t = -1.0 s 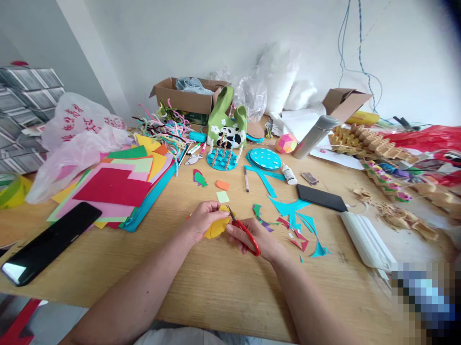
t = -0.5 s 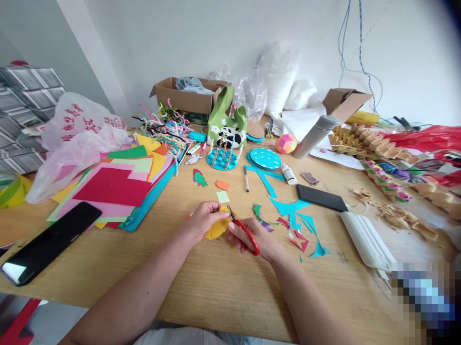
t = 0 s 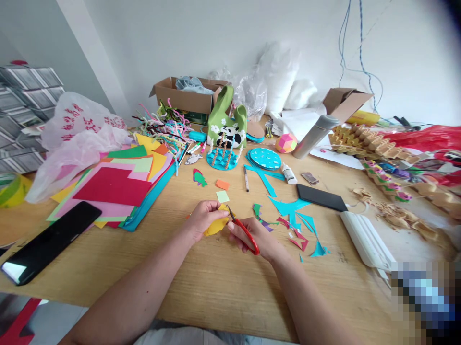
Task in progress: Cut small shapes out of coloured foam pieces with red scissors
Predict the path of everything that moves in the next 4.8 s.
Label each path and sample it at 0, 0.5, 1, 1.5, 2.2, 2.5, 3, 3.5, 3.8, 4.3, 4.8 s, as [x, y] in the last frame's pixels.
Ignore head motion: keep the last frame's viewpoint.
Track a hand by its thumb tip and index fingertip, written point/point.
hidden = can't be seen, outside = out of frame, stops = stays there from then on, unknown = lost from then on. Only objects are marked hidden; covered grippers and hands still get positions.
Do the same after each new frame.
yellow foam piece: [217, 222] [216, 222] [216, 223] [215, 223] [214, 224] [214, 224] [214, 224] [214, 224] [214, 224] [213, 225] [218, 210]
left hand: [233, 214]/[229, 215] [233, 215]/[230, 217] [234, 216]/[231, 217] [231, 216]/[228, 217] [231, 219]/[225, 221] [231, 219]/[224, 221] [230, 218]/[224, 221] [230, 219]/[225, 221] [230, 219]/[225, 221] [231, 219]/[222, 222] [214, 190]/[227, 208]
right hand: [224, 226]/[234, 242] [224, 227]/[233, 241] [223, 228]/[234, 243] [223, 230]/[234, 243] [222, 236]/[239, 247] [224, 237]/[236, 246] [223, 235]/[237, 246] [223, 235]/[236, 247] [223, 234]/[235, 247] [223, 236]/[236, 247] [227, 222]/[237, 238]

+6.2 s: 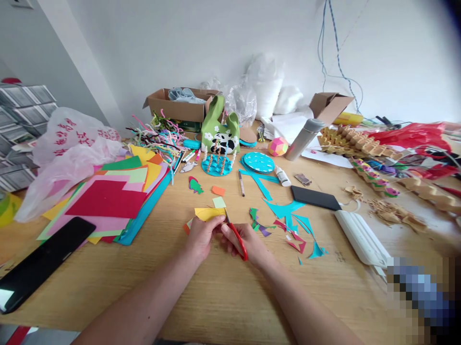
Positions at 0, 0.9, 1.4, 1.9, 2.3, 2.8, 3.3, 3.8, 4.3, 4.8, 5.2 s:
yellow foam piece: [210, 214] [210, 213] [210, 214] [210, 214] [210, 213] [210, 211] [211, 211] [213, 206] [214, 206] [214, 206] [218, 203]

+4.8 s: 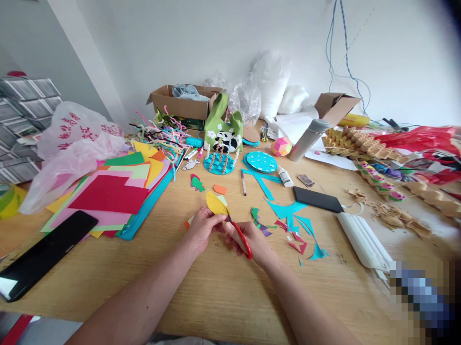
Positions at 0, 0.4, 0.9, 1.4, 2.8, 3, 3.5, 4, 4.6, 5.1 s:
left hand: [228, 216]/[227, 218] [227, 216]/[226, 218] [227, 215]/[226, 217] [227, 215]/[226, 219] [228, 216]/[225, 221] [228, 216]/[226, 221] [228, 217]/[225, 222] [228, 218]/[225, 222] [228, 218]/[224, 222] [208, 195]/[201, 204]

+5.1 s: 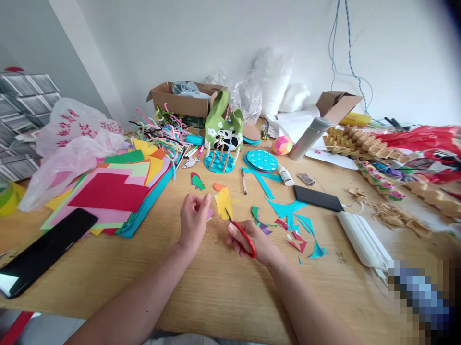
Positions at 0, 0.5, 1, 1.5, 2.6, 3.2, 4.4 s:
yellow foam piece: [225, 204] [219, 209] [221, 213] [223, 219] [222, 220] [223, 220] [223, 207]
left hand: [208, 194]/[201, 203] [221, 203]/[215, 208] [226, 214]/[220, 207] [229, 216]/[227, 217] [228, 218]/[227, 218] [229, 218]/[227, 218] [222, 209]/[222, 207]
right hand: [222, 226]/[231, 246] [222, 231]/[229, 250] [233, 219]/[231, 245] [229, 225]/[230, 249] [226, 229]/[232, 249] [226, 230]/[232, 248] [230, 219]/[230, 241]

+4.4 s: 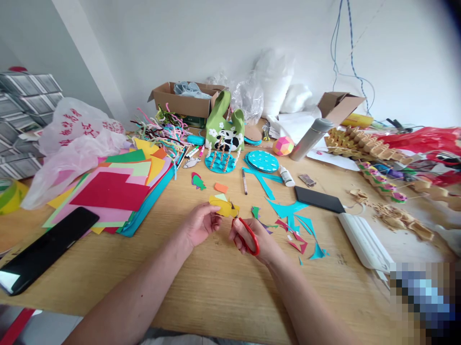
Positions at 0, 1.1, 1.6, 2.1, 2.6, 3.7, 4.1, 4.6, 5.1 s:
left hand: [223, 209]/[223, 207] [228, 213]/[225, 214] stops
right hand: [230, 219]/[231, 241] [224, 223]/[227, 245] stops

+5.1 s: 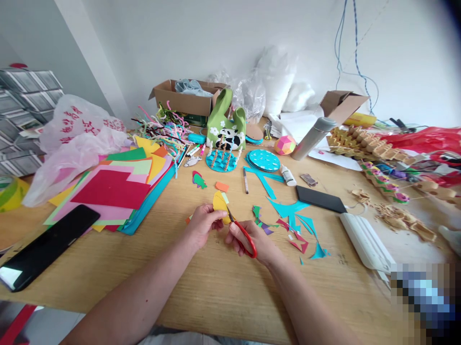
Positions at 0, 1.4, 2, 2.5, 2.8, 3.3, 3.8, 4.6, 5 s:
yellow foam piece: [220, 205] [224, 214] [227, 219] [226, 220] [225, 220] [226, 220] [228, 218] [224, 209] [222, 207]
right hand: [225, 225]/[229, 245] [233, 220]/[230, 245] [233, 220]/[230, 245] [230, 223]/[231, 246] [230, 224]/[231, 247] [228, 227]/[232, 247] [229, 222]/[232, 244] stops

